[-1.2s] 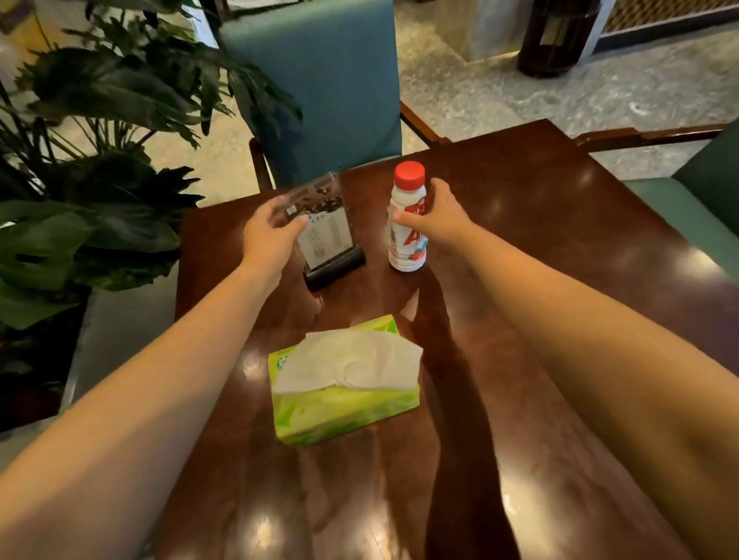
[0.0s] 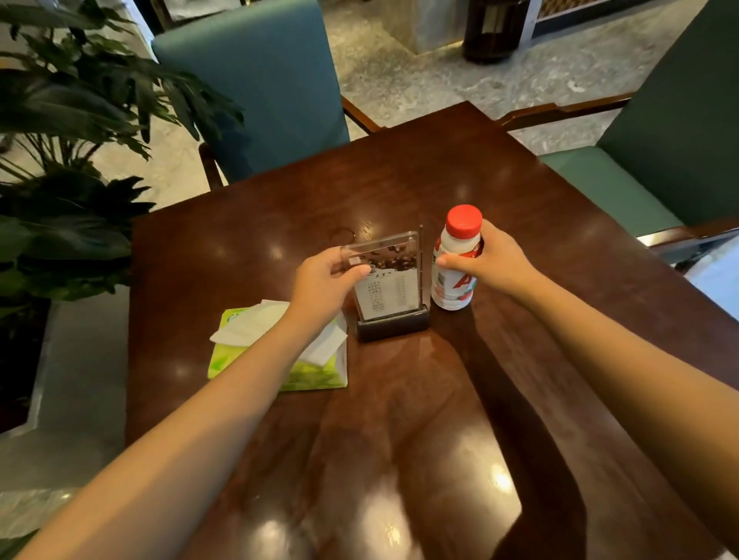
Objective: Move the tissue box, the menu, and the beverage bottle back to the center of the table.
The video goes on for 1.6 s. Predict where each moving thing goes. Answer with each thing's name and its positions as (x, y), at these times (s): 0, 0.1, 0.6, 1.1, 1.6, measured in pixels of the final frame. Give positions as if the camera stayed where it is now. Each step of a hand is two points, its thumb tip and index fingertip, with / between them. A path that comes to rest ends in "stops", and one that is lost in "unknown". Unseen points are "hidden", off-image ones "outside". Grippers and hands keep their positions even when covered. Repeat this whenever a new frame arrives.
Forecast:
left hand: (365, 266)/(370, 261) (363, 272)/(366, 268) (327, 349)/(318, 260) (294, 371)/(283, 287) (364, 290)/(365, 271)
right hand: (436, 260)/(450, 231) (434, 263)/(448, 233) (443, 277)/(463, 244) (409, 327)/(416, 308) (415, 324)/(417, 305)

